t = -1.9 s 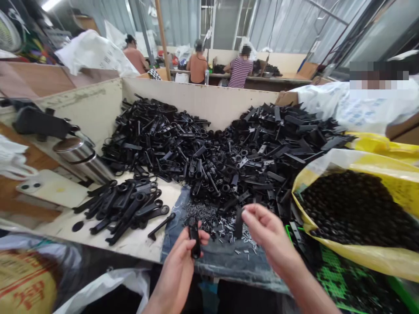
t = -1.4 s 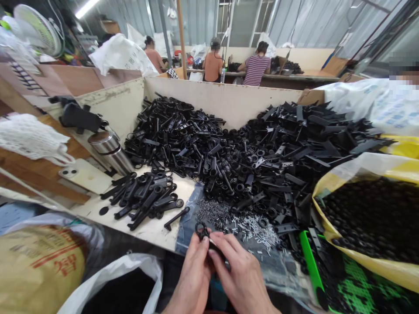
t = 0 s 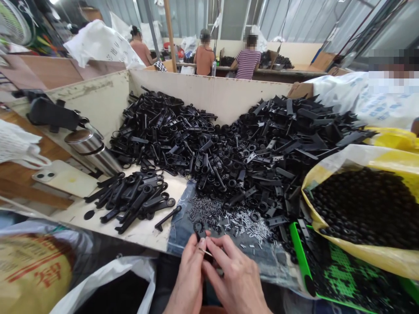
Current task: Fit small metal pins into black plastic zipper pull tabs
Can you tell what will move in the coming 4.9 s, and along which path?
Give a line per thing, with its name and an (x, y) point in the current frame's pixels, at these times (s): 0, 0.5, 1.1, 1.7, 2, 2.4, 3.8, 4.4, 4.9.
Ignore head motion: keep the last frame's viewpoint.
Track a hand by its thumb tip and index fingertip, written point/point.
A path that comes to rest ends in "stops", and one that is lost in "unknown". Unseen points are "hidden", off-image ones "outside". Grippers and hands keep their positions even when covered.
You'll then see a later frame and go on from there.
black plastic ring-ended tab: (202, 238) (209, 257) (130, 207) (133, 211) stops
black plastic ring-ended tab: hidden hidden (236, 198) (229, 209) (199, 231) (197, 241) (216, 279) (222, 293) (220, 294)
thin metal needle tool: (205, 252) hidden hidden hidden hidden (233, 174) hidden hidden hidden
left hand: (207, 237)/(205, 231) (207, 265)/(206, 247) (159, 212)/(158, 194) (223, 225)/(224, 220) (204, 210)/(207, 208) (198, 218)/(209, 220) (220, 281)/(223, 265) (225, 301)/(229, 277) (219, 303)/(231, 288)
right hand: (208, 255)/(202, 243) (202, 252)/(203, 258) (246, 195)/(240, 193) (243, 208)/(242, 212) (233, 213)/(230, 216) (236, 181)/(233, 181) (228, 273)/(217, 274) (240, 297)/(223, 290) (225, 289)/(224, 276)

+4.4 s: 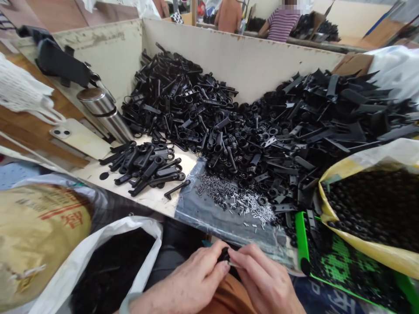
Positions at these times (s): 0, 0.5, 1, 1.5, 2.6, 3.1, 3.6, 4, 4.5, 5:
black plastic ring-ended tab: (223, 256) (221, 257) (205, 232) (202, 237) (195, 206) (182, 199) (198, 197) (192, 199) (195, 209) (201, 215)
thin metal needle tool: hidden hidden (223, 213) (223, 223) hidden (211, 195) (212, 192) (233, 202) (228, 206) (230, 215)
left hand: (226, 263)/(230, 245) (220, 263)/(231, 254) (211, 242)/(212, 232) (210, 234)/(205, 224) (198, 206)/(199, 206) (187, 196)/(189, 197) (194, 197)/(199, 199) (208, 195)/(204, 202) (213, 207)/(207, 214) (216, 213)/(206, 222)
right hand: (240, 262)/(226, 255) (227, 254)/(225, 244) (214, 220)/(208, 217) (210, 229)/(205, 219) (239, 212)/(234, 213) (215, 202)/(210, 204) (214, 197)/(211, 203) (221, 203)/(216, 209) (218, 210)/(212, 217) (221, 218)/(216, 218)

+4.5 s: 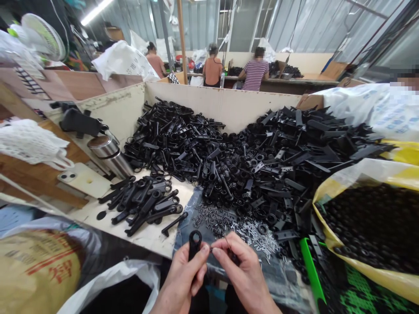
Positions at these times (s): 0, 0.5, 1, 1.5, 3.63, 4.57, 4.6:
black plastic ring-ended tab: (194, 247) (200, 253) (213, 261) (213, 261) stops
thin metal needle tool: (227, 241) (229, 251) hidden hidden hidden hidden hidden
left hand: (211, 243)/(207, 252) (215, 250)/(207, 262) (223, 270)/(223, 256) (218, 275)/(215, 248) (222, 262)/(223, 268) (220, 264)/(221, 267) (220, 264)/(220, 266)
right hand: (216, 246)/(212, 255) (221, 255)/(215, 255) (229, 257)/(227, 256) (222, 260)/(219, 259) (240, 276)/(227, 257) (235, 274)/(220, 270) (234, 274)/(220, 270)

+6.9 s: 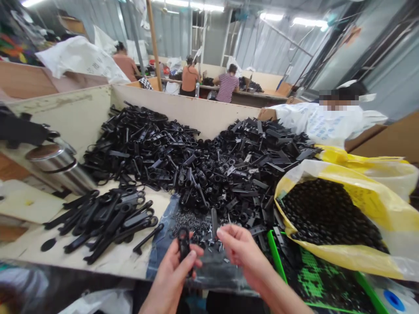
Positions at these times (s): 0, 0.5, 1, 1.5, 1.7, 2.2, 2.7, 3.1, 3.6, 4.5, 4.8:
black plastic ring-ended tab: (185, 249) (184, 285) (164, 255) (177, 255) (180, 255) (189, 266) (189, 280) (194, 280) (190, 271) (185, 264) (184, 267)
flat black plastic strip: (214, 223) (194, 282) (190, 277) (187, 272) (188, 273) hidden hidden hidden hidden hidden hidden
thin metal needle tool: hidden (199, 261) (204, 266) (209, 272) (209, 271) (205, 268) (201, 264) (198, 261) (205, 255) hidden hidden
left hand: (194, 247)/(190, 235) (192, 296)/(189, 267) (170, 253)/(176, 250) (177, 251)/(184, 244) (183, 254)/(188, 245) (194, 270)/(199, 272) (197, 293)/(201, 281) (197, 289)/(205, 284) (190, 281)/(195, 280) (179, 270)/(179, 248) (188, 277)/(188, 254)
right hand: (216, 227)/(217, 241) (196, 272)/(194, 266) unknown

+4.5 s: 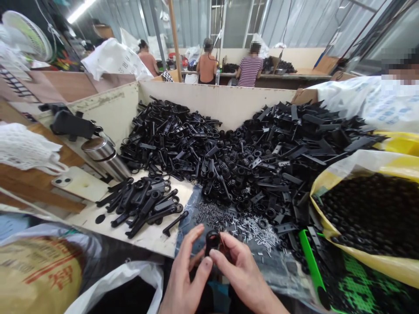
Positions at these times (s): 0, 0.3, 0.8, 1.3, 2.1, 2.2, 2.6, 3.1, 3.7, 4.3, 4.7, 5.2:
black plastic ring-ended tab: (211, 248) (210, 251) (213, 254) (181, 223) (155, 201) (155, 202) (150, 203) stops
black plastic ring-ended tab: hidden hidden hidden hidden (230, 190) (230, 195) (197, 221) (201, 236) (209, 274) (219, 277) (230, 295) (211, 264)
small round black plastic insert: hidden hidden hidden hidden hidden hidden hidden (224, 193) (218, 252) (221, 270) (232, 290) hidden
thin metal needle tool: hidden hidden hidden (193, 220) (237, 185) hidden hidden hidden hidden hidden hidden hidden
left hand: (207, 252)/(205, 233) (215, 259)/(214, 239) (213, 266)/(215, 243) (175, 231)/(178, 214) (176, 205)/(171, 188) (181, 209)/(177, 191) (206, 206)/(206, 205) (202, 220)/(210, 219) (213, 264)/(225, 254) (224, 282)/(224, 264) outside/(234, 289) (209, 276)/(211, 252)
right hand: (209, 248)/(207, 249) (212, 255)/(207, 258) (213, 259)/(210, 259) (182, 229)/(182, 222) (232, 190)/(234, 199) (233, 196)/(235, 208) (220, 199)/(223, 209) (226, 190)/(223, 191) (224, 250)/(215, 250) (233, 275)/(217, 273) (237, 292)/(232, 273) (216, 255)/(213, 248)

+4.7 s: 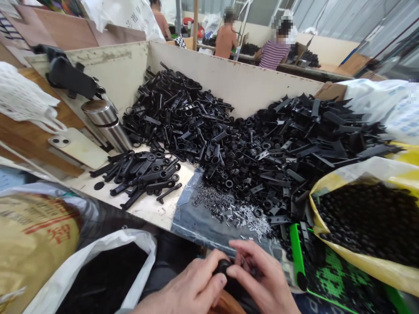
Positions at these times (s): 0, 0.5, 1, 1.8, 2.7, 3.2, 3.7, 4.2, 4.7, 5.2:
black plastic ring-ended tab: (222, 268) (205, 240) (198, 246) (193, 267) (183, 213) (190, 211) (186, 212) (189, 222) (192, 225) (194, 226)
thin metal needle tool: hidden hidden hidden (214, 239) hidden hidden (217, 211) (219, 213) (222, 217) (224, 219)
left hand: (216, 283)/(225, 263) (202, 250)/(206, 230) (209, 250)/(210, 241) (204, 256)/(208, 254) (184, 214)/(187, 215) (189, 211)/(190, 213) (188, 212)/(188, 216) (203, 216)/(198, 228) (207, 218)/(203, 229) (207, 218)/(206, 230)
right hand: (228, 266)/(226, 250) (212, 233)/(208, 227) (205, 233)/(198, 231) (206, 252)/(198, 243) (214, 212)/(207, 213) (230, 220)/(224, 223) (221, 212)/(218, 219) (216, 214)/(214, 221) (211, 219)/(207, 227) (212, 221)/(209, 227)

